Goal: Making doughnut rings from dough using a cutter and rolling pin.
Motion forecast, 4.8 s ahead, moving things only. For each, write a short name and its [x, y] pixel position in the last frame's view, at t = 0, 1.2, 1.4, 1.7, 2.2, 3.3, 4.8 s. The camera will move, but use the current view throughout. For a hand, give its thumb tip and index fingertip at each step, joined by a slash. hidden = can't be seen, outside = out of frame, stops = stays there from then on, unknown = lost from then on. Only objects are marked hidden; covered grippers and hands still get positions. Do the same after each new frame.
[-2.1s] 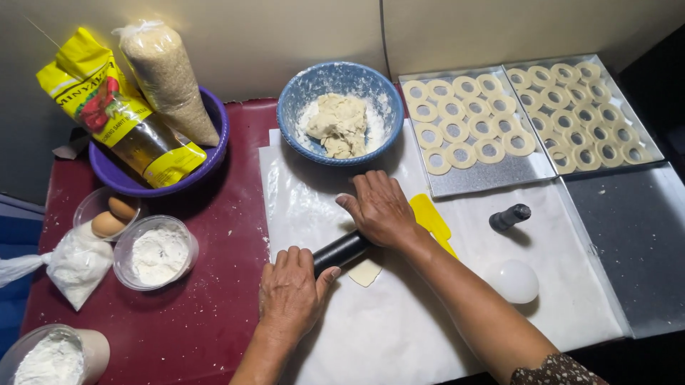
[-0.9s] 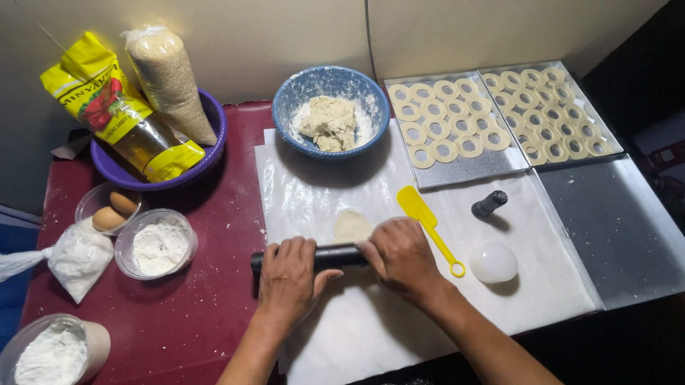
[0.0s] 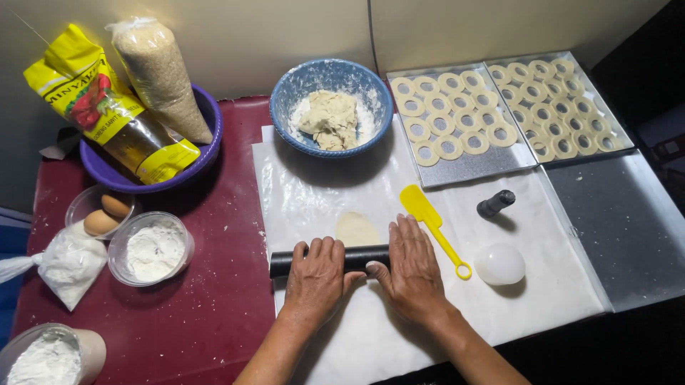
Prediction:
black rolling pin: [348, 259] [217, 268] [217, 267] [209, 269] stops
white dome-shaped cutter: [500, 264] [502, 268] [502, 266] [438, 248] [354, 246] stops
left hand: [364, 276]/[335, 254] [236, 274]/[201, 256] [243, 270]/[209, 246] [311, 255]/[293, 228] [317, 254]/[298, 230] stops
right hand: [370, 263]/[394, 222] [481, 274]/[518, 241] [482, 274]/[517, 241] [428, 264]/[453, 221] [354, 268]/[351, 219] [366, 263]/[339, 222] [363, 268]/[342, 227]

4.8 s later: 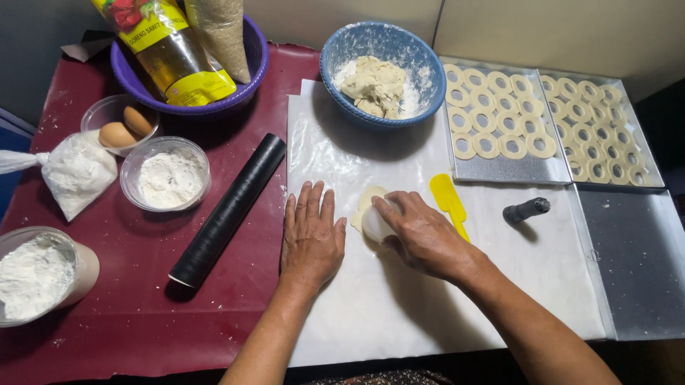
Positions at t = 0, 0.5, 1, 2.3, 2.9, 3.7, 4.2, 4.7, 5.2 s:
white dome-shaped cutter: [381, 222] [383, 221] [382, 220] [382, 222] [383, 221] [389, 220] [389, 218] [392, 213] [391, 220]
right hand: [388, 244]/[376, 199] [372, 240]/[388, 194] [371, 239]/[385, 194] [369, 239]/[387, 191] [379, 241]/[386, 193] [376, 243]/[387, 196] [380, 243]/[387, 193] [374, 235]/[390, 198] [393, 244]/[376, 200]

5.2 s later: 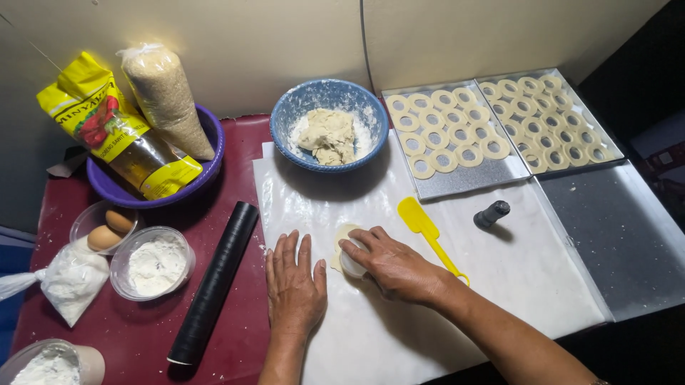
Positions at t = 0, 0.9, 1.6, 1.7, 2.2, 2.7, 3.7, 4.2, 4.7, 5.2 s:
white dome-shaped cutter: [358, 258] [358, 256] [358, 260] [358, 259] [414, 260] [484, 263] stops
small black flashlight-shaped cutter: [491, 215] [491, 215] [491, 215] [491, 215] [491, 215] [491, 215] [373, 250] [362, 250] stops
right hand: [370, 278]/[343, 240] [356, 283]/[351, 238] [369, 284]/[331, 243] [361, 286]/[338, 239] [417, 279]/[404, 229] [474, 279]/[482, 237] [376, 257]/[370, 231] [365, 261]/[357, 236] [365, 261]/[355, 237] [370, 257]/[353, 239]

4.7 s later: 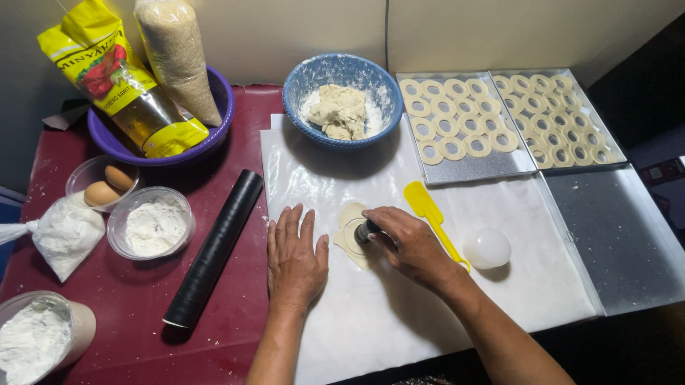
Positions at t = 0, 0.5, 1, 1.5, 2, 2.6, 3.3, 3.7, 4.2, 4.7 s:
small black flashlight-shaped cutter: [368, 229] [367, 230] [365, 230] [363, 232] [363, 232] [364, 232] [366, 232] [367, 232] [494, 197] [487, 208]
right hand: [373, 238]/[366, 213] [378, 235]/[363, 216] [369, 238]/[361, 218] [361, 233]/[374, 225] [367, 236]/[363, 221] [365, 234]/[365, 226] [362, 232]/[370, 216] [380, 237]/[358, 220] [503, 204]/[503, 185] [494, 205]/[491, 185]

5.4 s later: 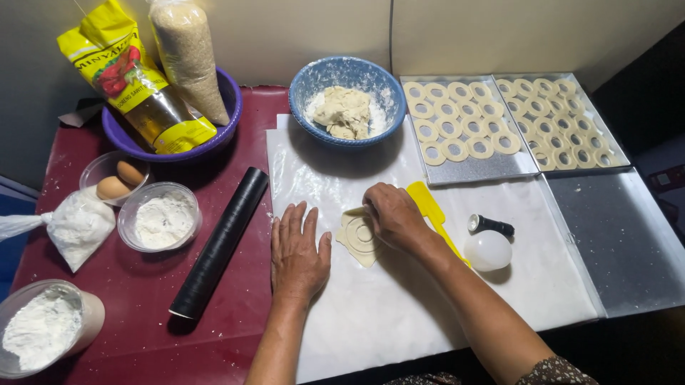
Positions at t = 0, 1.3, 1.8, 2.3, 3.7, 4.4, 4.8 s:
yellow spatula: [437, 220] [437, 220] [437, 220] [437, 220] [437, 220] [435, 222] [423, 232]
dough trimming loop: hidden [348, 280] [348, 280] [342, 278] [379, 263] hidden hidden
left hand: [326, 235]/[312, 212] [345, 256]/[320, 214] [344, 253]/[321, 214] [333, 238]/[321, 214] [374, 249]/[377, 239] [305, 218]/[307, 208] [315, 231]/[323, 208]
right hand: [367, 210]/[369, 204] [366, 236]/[367, 233] [375, 266]/[367, 253] [360, 291]/[364, 284] [379, 268]/[374, 252] [444, 246]/[448, 230] [426, 239]/[431, 247]

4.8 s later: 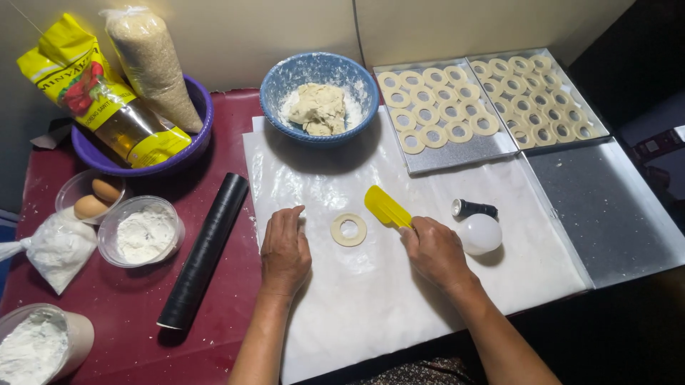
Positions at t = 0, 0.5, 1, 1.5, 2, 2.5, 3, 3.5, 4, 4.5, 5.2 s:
yellow spatula: [405, 221] [406, 248] [376, 261] [393, 237] [377, 241] [386, 237] [457, 184] [450, 161] [449, 158] [447, 148] [456, 151]
flat dough piece for a ring: [349, 229] [349, 229] [349, 229] [348, 228] [345, 228] [350, 225] [424, 165] [418, 150] [419, 151] [418, 149] [425, 152]
left hand: [295, 231]/[301, 207] [307, 232]/[307, 217] stops
right hand: [406, 228]/[412, 236] [405, 258]/[414, 268] [372, 266]/[385, 279] [391, 246]/[402, 259] [374, 250]/[385, 259] [385, 242]/[390, 249] [457, 194]/[460, 200] [450, 169]/[456, 175] [451, 165]/[460, 169] [461, 158]/[461, 159] [461, 158]/[468, 165]

